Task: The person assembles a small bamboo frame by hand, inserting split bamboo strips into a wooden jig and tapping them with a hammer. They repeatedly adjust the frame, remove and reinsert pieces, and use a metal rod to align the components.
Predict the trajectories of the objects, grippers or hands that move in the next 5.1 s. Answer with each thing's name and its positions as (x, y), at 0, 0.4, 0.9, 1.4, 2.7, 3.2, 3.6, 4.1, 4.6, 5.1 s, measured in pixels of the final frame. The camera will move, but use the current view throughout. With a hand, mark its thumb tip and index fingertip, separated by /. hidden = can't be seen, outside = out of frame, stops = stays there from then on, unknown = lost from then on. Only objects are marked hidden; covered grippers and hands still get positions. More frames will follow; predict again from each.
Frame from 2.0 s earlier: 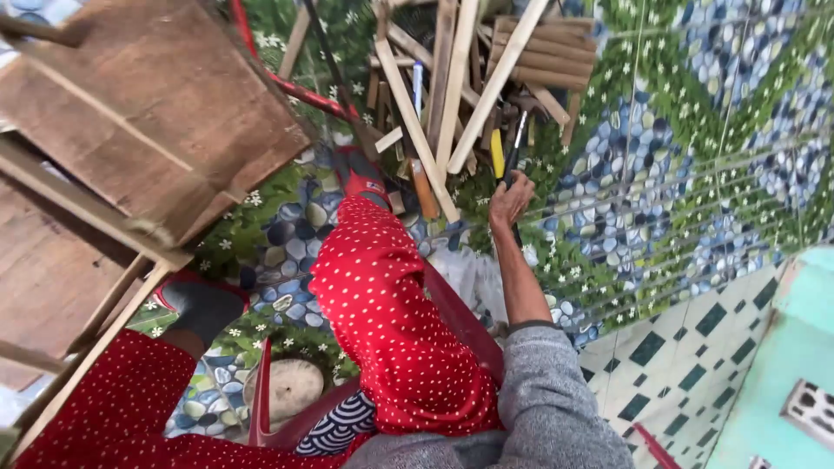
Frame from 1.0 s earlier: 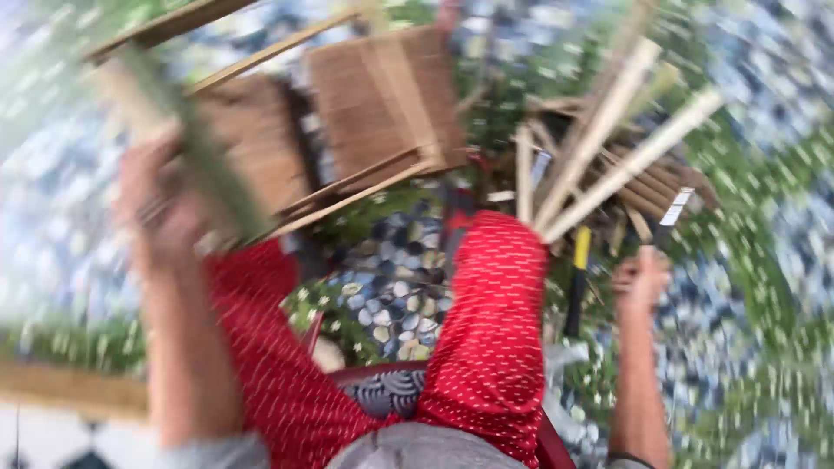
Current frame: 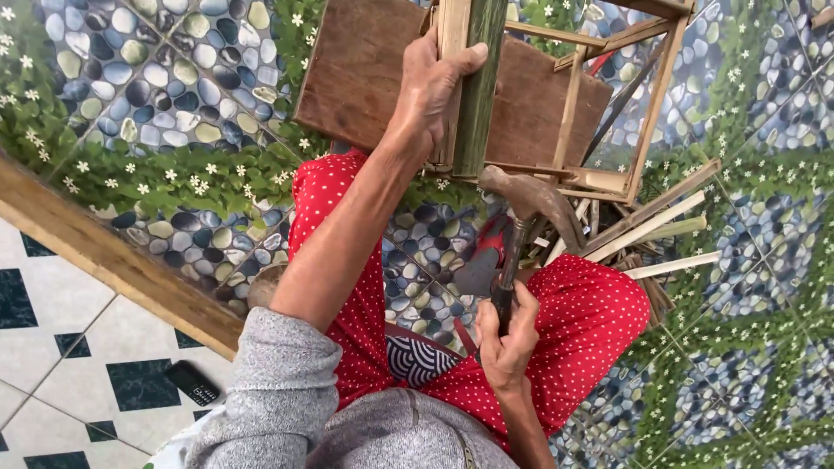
claw hammer with black grip: (513, 254) (516, 263) (522, 269) (500, 269) (474, 299) (463, 295) (461, 289) (466, 288) (494, 362) (484, 218)
small bamboo chair frame: (554, 85) (551, 88) (548, 89) (541, 91) (539, 85) (536, 86) (533, 83) (531, 83) (528, 95) (533, 85)
left hand: (485, 49)/(477, 35) (485, 59)/(475, 36) (487, 69)/(477, 36) (487, 67)/(475, 40) (461, 106)/(459, 126) (459, 106)/(459, 127) (459, 107)/(459, 126) (457, 110)/(439, 140) (448, 81)/(437, 67) (454, 71)/(442, 60)
right hand: (488, 305)/(500, 282) (499, 305)/(512, 280) (533, 293)/(523, 262) (504, 315)/(517, 292) (485, 309)/(499, 283) (477, 305)/(493, 278) (477, 303)/(492, 277) (481, 307)/(500, 277) (491, 373)/(498, 342) (478, 229)/(482, 217)

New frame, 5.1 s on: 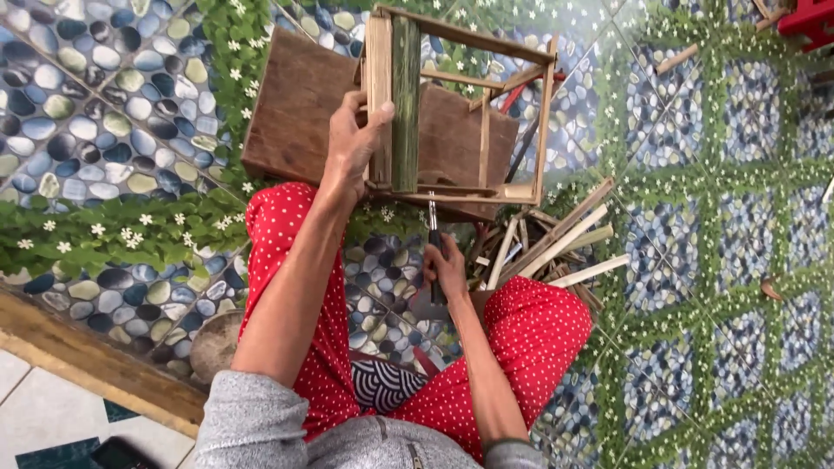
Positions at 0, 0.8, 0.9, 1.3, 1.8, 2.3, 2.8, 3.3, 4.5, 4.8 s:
claw hammer with black grip: (433, 228) (430, 181) (429, 166) stops
left hand: (394, 101)/(382, 95) (398, 97)/(386, 89) (401, 92)/(388, 84) (406, 64)/(386, 53) (410, 69)/(400, 62) stops
right hand: (427, 245)/(429, 235) (428, 243)/(434, 226) (428, 266)/(422, 258) (440, 124)/(445, 102) (421, 132)/(425, 116) (419, 130)/(423, 117) (429, 104)/(433, 92) (431, 11)/(429, 45) (430, 7)/(430, 41) (431, 8)/(425, 31)

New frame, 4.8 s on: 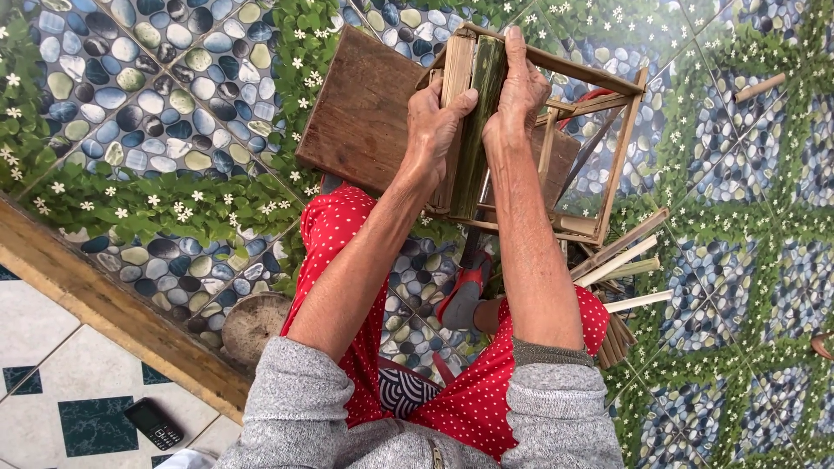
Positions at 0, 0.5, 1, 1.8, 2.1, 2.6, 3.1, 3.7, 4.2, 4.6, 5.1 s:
claw hammer with black grip: (482, 195) (482, 195) (482, 195) (482, 195) (482, 195) (482, 195) (482, 195) (493, 219) (474, 398) outside outside
small bamboo chair frame: (534, 133) (534, 132) (534, 137) (532, 139) (533, 141) (537, 143) (538, 137) (536, 135) (533, 150) (526, 139) (526, 133)
left hand: (477, 94)/(468, 79) (478, 93)/(468, 74) (478, 92)/(463, 71) (474, 90)/(471, 74) (472, 91)/(470, 75) (472, 91)/(469, 85) (475, 88)/(466, 76) (474, 109)/(458, 85) (428, 158)/(410, 124) (418, 211)/(422, 207) (432, 203)/(460, 192)
right hand: (513, 31)/(501, 52) (500, 47)/(499, 46) (481, 103)/(511, 90) (460, 211)/(461, 182) (461, 212)/(463, 185) (460, 208)/(466, 180) (481, 226)/(489, 225) (470, 215)/(468, 218) (455, 337)/(456, 329) (482, 331)/(486, 321) (509, 303)/(504, 290)

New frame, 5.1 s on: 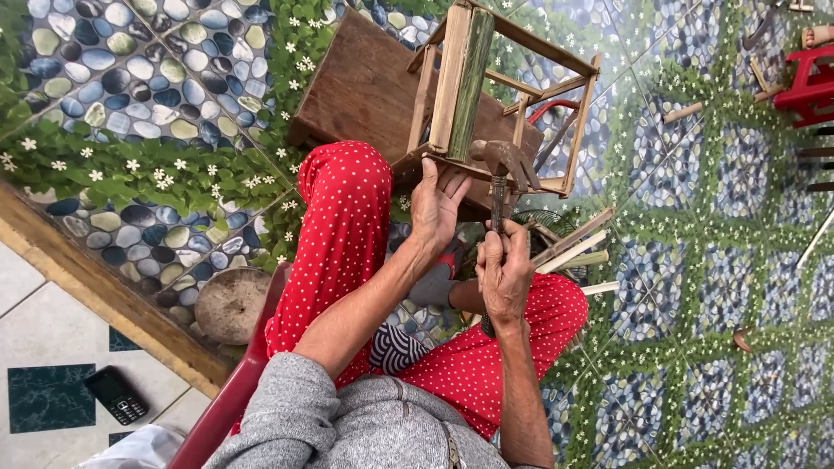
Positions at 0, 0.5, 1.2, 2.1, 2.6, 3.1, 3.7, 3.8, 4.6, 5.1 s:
claw hammer with black grip: (498, 219) (486, 223) (504, 216) (496, 201) (488, 191) (488, 187) (513, 53) (525, 32) (520, 213) (485, 191)
left hand: (425, 157)/(448, 155) (418, 150)/(448, 154) (423, 146)/(448, 154) (424, 149)/(452, 155) (424, 149)/(449, 156) (423, 151)/(448, 157) (422, 150)/(439, 164) (423, 149)/(434, 169) (419, 150)/(445, 157) (421, 150)/(445, 157)
right hand: (495, 234)/(490, 227) (472, 237)/(468, 224) (489, 218)/(481, 217) (485, 211)/(478, 208) (477, 208)/(471, 203) (477, 203)/(472, 199) (502, 69)/(502, 73) (515, 60)/(513, 64) (494, 221)/(481, 218) (476, 209)/(468, 205)

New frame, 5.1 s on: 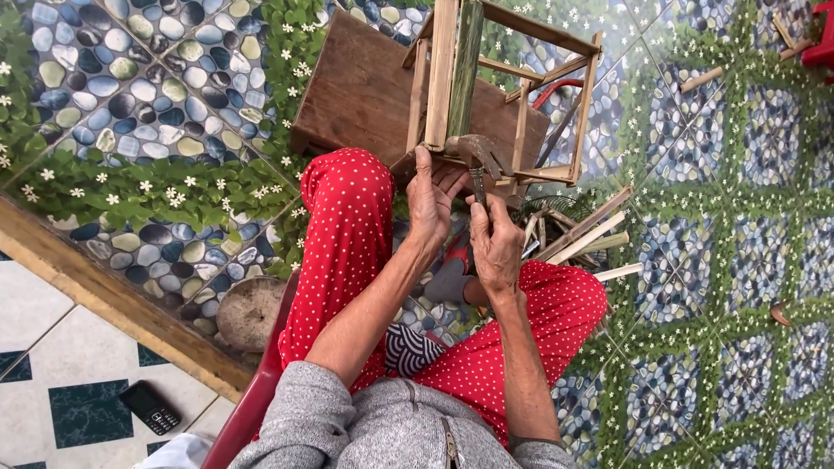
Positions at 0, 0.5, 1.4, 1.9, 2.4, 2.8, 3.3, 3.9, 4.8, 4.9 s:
claw hammer with black grip: (480, 195) (497, 197) (510, 28) (522, 246) (529, 207) (486, 182) (521, 215) (536, 177) (558, 116) (552, 119)
small bamboo chair frame: (508, 89) (506, 87) (504, 94) (505, 95) (491, 83) (516, 43) (509, 5) stops
left hand: (420, 151)/(446, 155) (419, 152)/(444, 156) (419, 150)/(434, 166) (414, 162)/(416, 169) (425, 80)/(411, 62) (488, 82)/(472, 65) (475, 77)/(488, 65) (472, 66)/(484, 56) (478, 55)/(490, 45) (476, 52)/(489, 41)
right hand: (479, 207)/(471, 203) (480, 207)/(470, 204) (493, 48)/(491, 57) (509, 259)/(500, 249) (471, 205)/(467, 203) (433, 198)/(435, 204) (448, 219)/(443, 225) (469, 199)/(470, 195) (494, 191)/(509, 173) (499, 193)/(510, 177)

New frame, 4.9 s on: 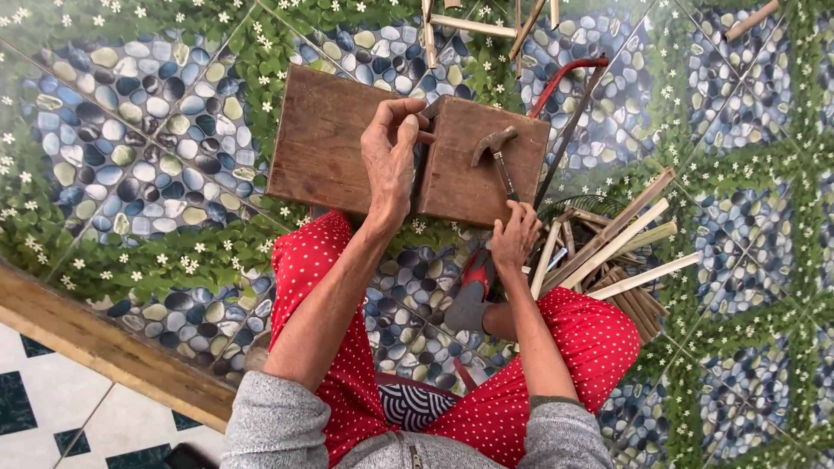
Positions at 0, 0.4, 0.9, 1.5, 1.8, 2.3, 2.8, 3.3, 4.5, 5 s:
claw hammer with black grip: (507, 182) (504, 185) (510, 174) (507, 155) stops
small bamboo chair frame: (485, 18) (485, 18) (485, 18) (485, 18) outside (508, 17) (522, 17) (529, 26) (508, 50) (467, 93)
left hand: (411, 117)/(424, 101) (417, 67)/(423, 62) (410, 109)/(392, 92) (413, 108)/(397, 94) (412, 104)/(399, 93) (412, 107)/(398, 95) (412, 100)/(402, 92) (413, 100)/(402, 91) outside/(446, 27) (396, 77)/(403, 50)
right hand: (499, 220)/(508, 203) (507, 214)/(517, 199) (506, 219)/(516, 198) (493, 35)/(490, 40) (452, 9)/(447, 15) (511, 65)/(508, 72) (491, 23)/(491, 18) (482, 39)/(487, 29) (551, 195)/(563, 145) (499, 216)/(509, 185)

